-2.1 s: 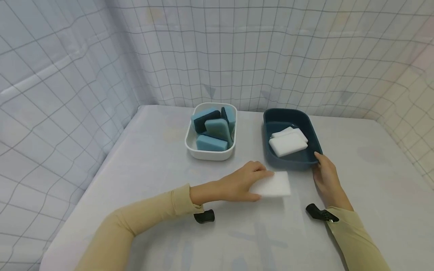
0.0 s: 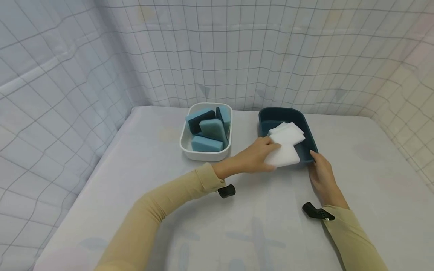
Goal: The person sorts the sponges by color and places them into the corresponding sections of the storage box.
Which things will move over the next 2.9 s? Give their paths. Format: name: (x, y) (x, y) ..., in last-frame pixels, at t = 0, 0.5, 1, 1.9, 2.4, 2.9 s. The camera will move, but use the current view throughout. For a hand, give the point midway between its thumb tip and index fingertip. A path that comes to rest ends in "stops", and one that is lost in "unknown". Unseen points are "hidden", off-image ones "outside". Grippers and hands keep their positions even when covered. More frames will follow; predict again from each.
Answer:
left hand: (271, 156) (275, 153) (278, 147) (279, 144) (271, 149) (264, 162)

